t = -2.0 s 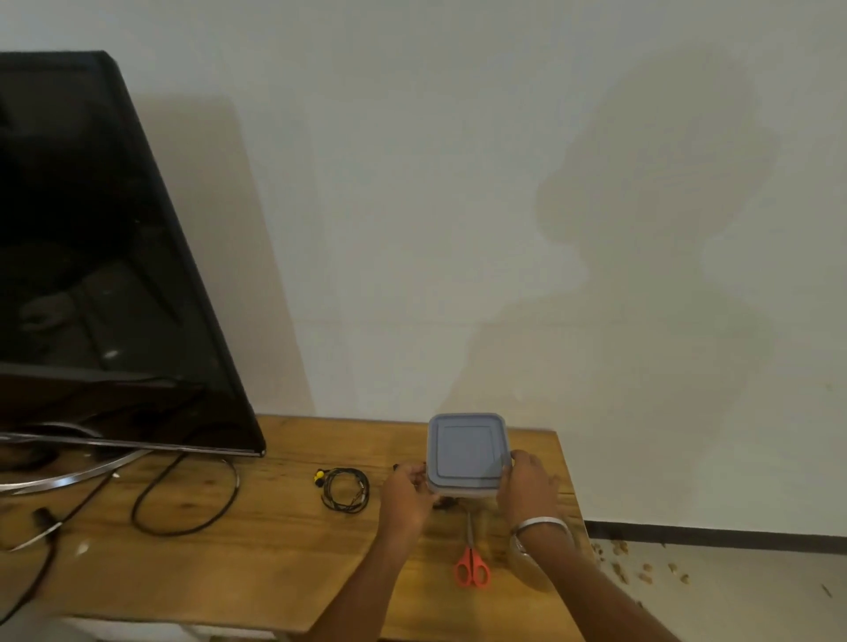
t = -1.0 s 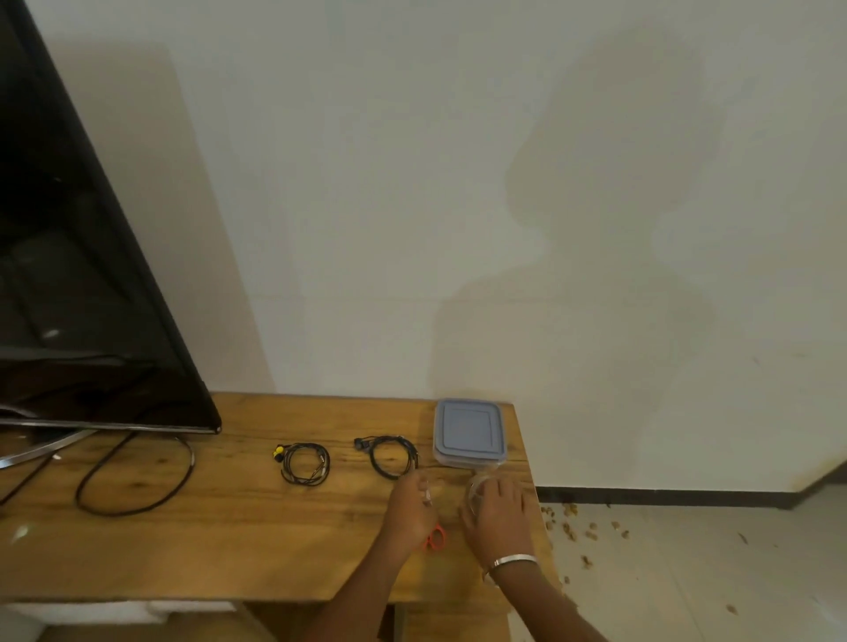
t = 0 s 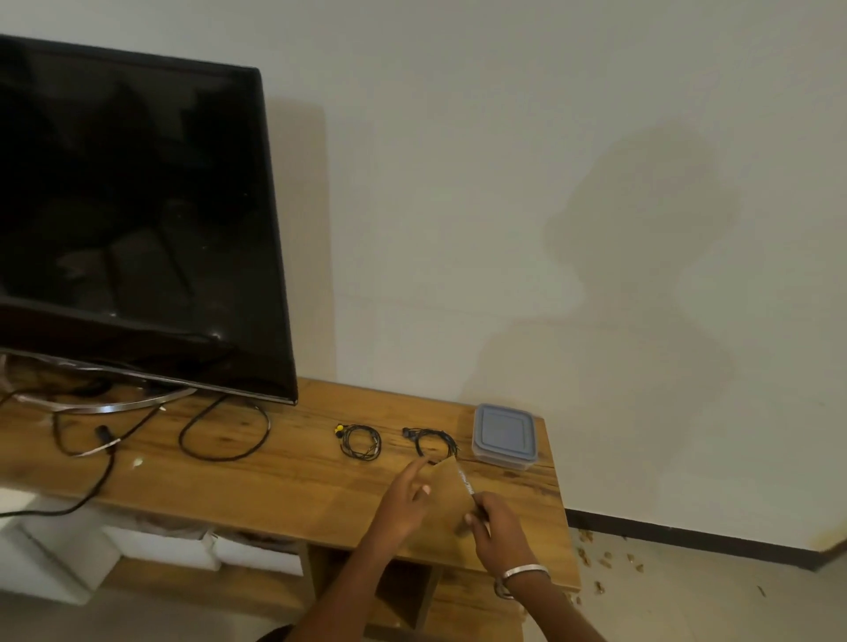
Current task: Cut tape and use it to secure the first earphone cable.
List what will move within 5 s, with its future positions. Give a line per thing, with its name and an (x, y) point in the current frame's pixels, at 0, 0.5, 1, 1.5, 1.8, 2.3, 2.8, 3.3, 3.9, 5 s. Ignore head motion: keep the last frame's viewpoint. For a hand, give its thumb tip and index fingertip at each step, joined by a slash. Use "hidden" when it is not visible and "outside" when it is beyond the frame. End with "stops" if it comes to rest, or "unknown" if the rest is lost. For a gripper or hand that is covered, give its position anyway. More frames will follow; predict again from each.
roll of brown packing tape: (449, 492) (424, 502) (420, 506) (426, 513) (428, 517) (430, 521) (431, 518) (430, 510) (437, 513) (424, 522)
left hand: (428, 484)/(429, 451) (393, 481)/(418, 466) (399, 479)/(414, 468) (418, 484)/(428, 466) (419, 486)/(420, 457) (420, 491)/(424, 485) (422, 490)/(434, 472) (420, 482)/(432, 459) (426, 489)/(442, 462) (439, 484)/(449, 466)
right hand: (468, 514)/(466, 503) (431, 518)/(427, 507) (432, 525)/(426, 516) (442, 496)/(436, 492) (425, 467)/(424, 454) (427, 466)/(422, 466) (472, 491)/(473, 496) (460, 497)/(483, 499) (471, 507)/(475, 510) (480, 522)/(489, 526)

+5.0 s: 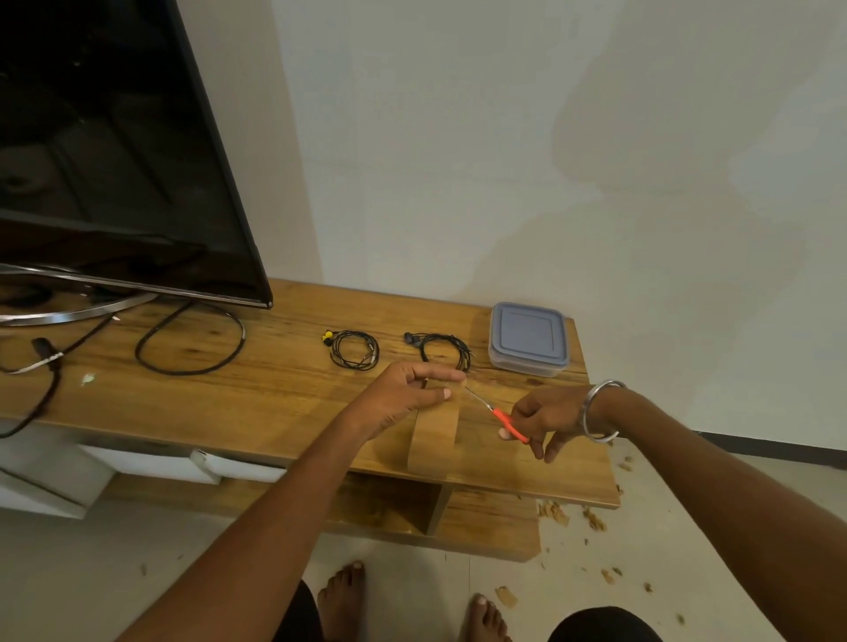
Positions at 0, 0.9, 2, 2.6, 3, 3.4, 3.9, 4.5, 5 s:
red-handled scissors: (499, 414) (467, 409) (464, 413) (528, 418) (535, 416) stops
roll of brown packing tape: (434, 437) (432, 443) (434, 457) (439, 446) (440, 440) (446, 430) (469, 433) (515, 429) (514, 432)
small strip of brown tape: hidden hidden hidden (444, 364) (438, 354) (426, 344) (419, 351) (422, 373) (436, 380)
left hand: (451, 394)/(464, 373) (450, 403)/(465, 381) (460, 416)/(476, 378) (453, 399)/(459, 360) (449, 393)/(450, 348) (440, 383)/(433, 338) (449, 385)/(425, 345) (435, 407)/(425, 364) (431, 414)/(424, 359)
right hand: (504, 438)/(516, 442) (498, 432)/(512, 424) (497, 431)/(511, 433) (534, 422)/(566, 427) (530, 417)/(543, 408) (454, 408)/(448, 396) (481, 409)/(477, 395) (517, 404)/(508, 383) (442, 375)/(445, 372)

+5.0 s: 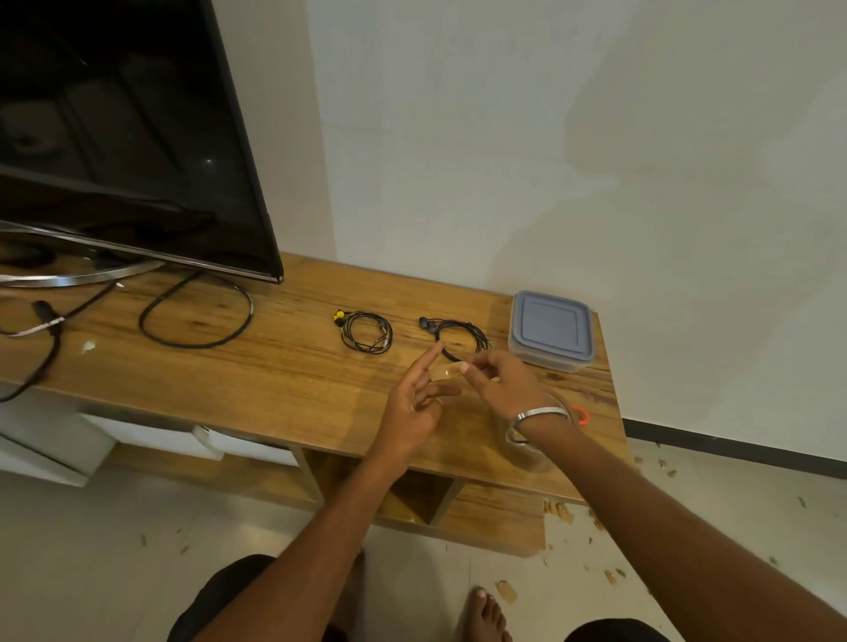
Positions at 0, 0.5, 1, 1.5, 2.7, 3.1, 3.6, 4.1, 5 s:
coiled black earphone cable: (458, 338) (458, 338) (458, 338) (463, 339) (469, 359) (458, 370) (458, 378) stops
small strip of brown tape: (453, 368) (440, 368) (467, 359) (499, 366) (490, 355) (479, 347) (474, 347) (469, 345) (467, 341)
left hand: (446, 404)/(441, 345) (434, 403)/(438, 341) (421, 390)/(431, 340) (454, 321)/(447, 313) (471, 327)/(473, 329) (469, 336)/(472, 337) (468, 342)/(473, 344) (465, 342)/(469, 343) (460, 341)/(463, 329)
right hand: (460, 363)/(462, 360) (454, 366)/(456, 362) (479, 362)/(477, 360) (503, 378)/(507, 379) (502, 353)/(506, 354) (486, 338)/(493, 342) (478, 344)/(485, 343) (472, 343)/(478, 337) (467, 347)/(475, 343)

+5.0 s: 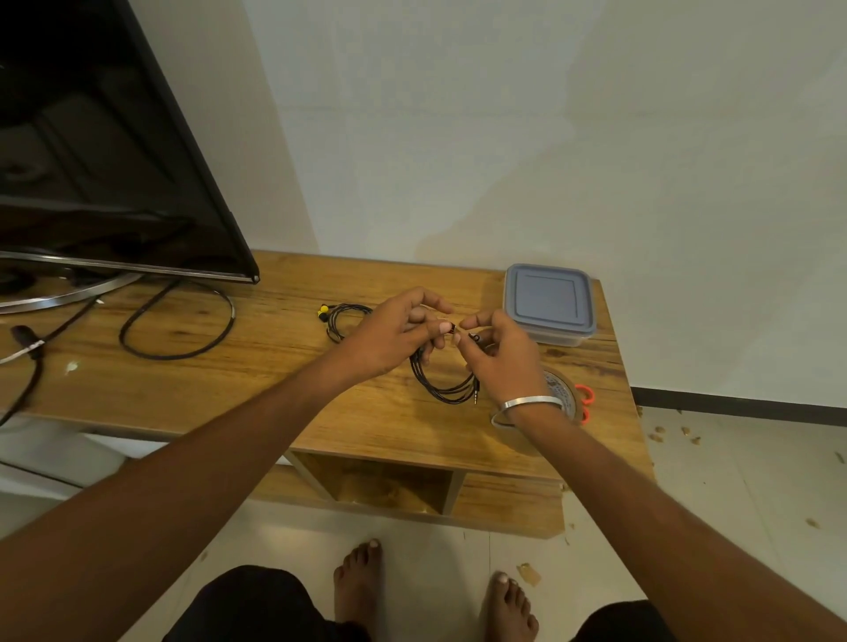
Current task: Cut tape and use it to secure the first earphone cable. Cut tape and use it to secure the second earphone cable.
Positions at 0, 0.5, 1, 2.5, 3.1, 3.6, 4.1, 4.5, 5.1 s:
roll of brown packing tape: (541, 412) (541, 412) (541, 412) (541, 412) (541, 412) (541, 412) (541, 412) (522, 403) (518, 379)
coiled black earphone cable: (446, 367) (451, 363) (436, 355) (437, 338) (432, 338) (432, 338) (413, 338) (443, 339) (443, 339)
coiled earphone cable with yellow buds: (348, 320) (348, 320) (348, 320) (348, 320) (368, 328) (356, 325) stops
left hand: (446, 325)/(450, 312) (454, 334)/(461, 316) (433, 328)/(433, 335) (435, 327)/(434, 317) (370, 307)/(377, 297) (342, 311)/(319, 297) (342, 323)/(331, 311) (474, 398)/(480, 380) (485, 366)/(492, 330)
right hand: (454, 331)/(463, 326) (452, 334)/(452, 333) (441, 331)/(447, 327) (462, 322)/(451, 316) (467, 316)/(454, 299) (380, 325)/(373, 312) (419, 323)/(412, 317) (488, 386)/(517, 387) (519, 390)/(526, 398)

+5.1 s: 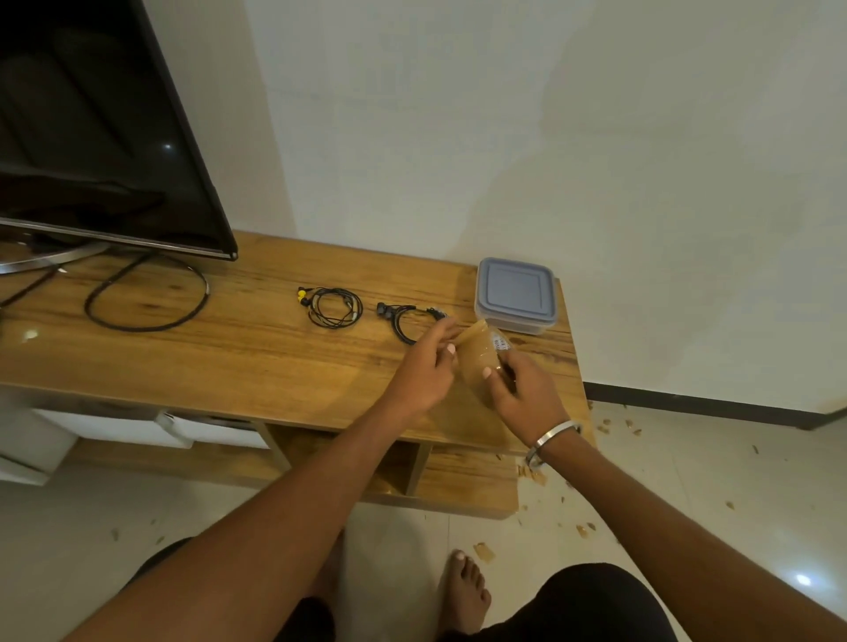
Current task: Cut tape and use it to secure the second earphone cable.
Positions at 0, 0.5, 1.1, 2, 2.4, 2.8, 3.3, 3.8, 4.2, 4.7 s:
red-handled scissors: hidden hidden (551, 381) (551, 381) (551, 381) (545, 383) (543, 390) (543, 390) (560, 374) (580, 385)
roll of brown packing tape: (483, 361) (496, 379) (500, 384) (506, 389) (505, 385) (505, 386) (506, 387) stops
left hand: (455, 347)/(462, 314) (469, 351)/(496, 342) (479, 350)/(499, 330) (514, 353)/(521, 328) (510, 346)/(518, 314) (507, 346)/(528, 335) (509, 346)/(521, 331) (507, 349)/(519, 332) stops
right hand: (484, 368)/(490, 376) (506, 370)/(498, 384) (504, 380)/(497, 387) (518, 387)/(501, 382) (551, 404)/(550, 384) (528, 386)/(537, 377) (524, 391)/(543, 385) (521, 389)/(540, 392) (549, 387)/(560, 407) (555, 405)/(564, 405)

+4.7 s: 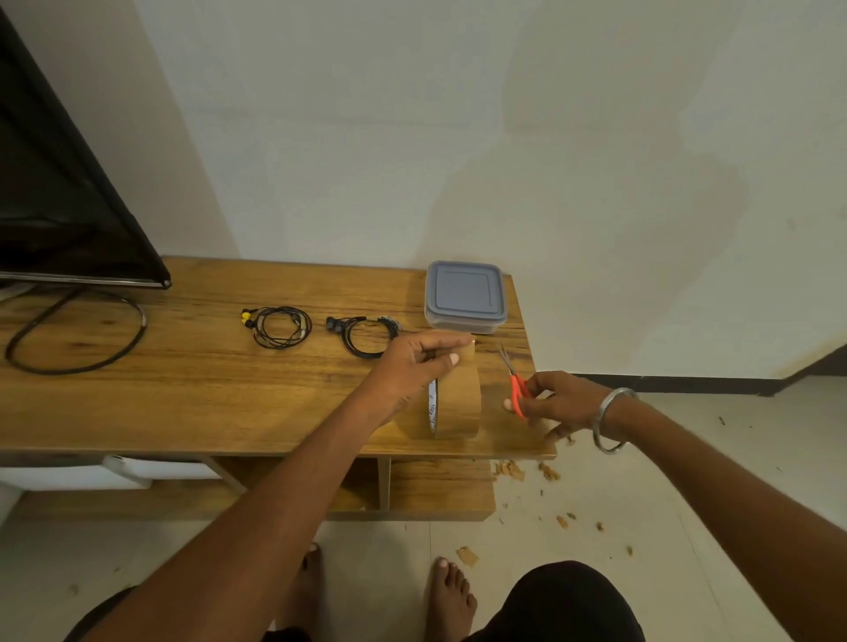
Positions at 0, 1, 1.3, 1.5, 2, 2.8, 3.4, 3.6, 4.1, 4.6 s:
red-handled scissors: (515, 385) (511, 361) (510, 358) (510, 358) (504, 358) (481, 358) (513, 390) (506, 394) (509, 404) (513, 415)
small strip of brown tape: hidden hidden hidden hidden hidden hidden (461, 327) (458, 320) (444, 311) (408, 316)
left hand: (454, 360)/(465, 338) (460, 366)/(474, 343) (457, 366)/(472, 343) (458, 365)/(472, 343) (460, 366)/(474, 344) (462, 368)/(477, 333) (462, 360)/(469, 324) (458, 353)/(467, 317) (449, 344)/(451, 307) (428, 349)/(415, 308)
right hand: (504, 405)/(516, 404) (524, 382)/(531, 373) (528, 371)/(530, 367) (526, 373)/(530, 367) (514, 374)/(527, 366) (493, 375)/(501, 363) (513, 397)/(537, 396) (512, 406)/(530, 394) (460, 361)/(452, 346) (453, 364)/(453, 356)

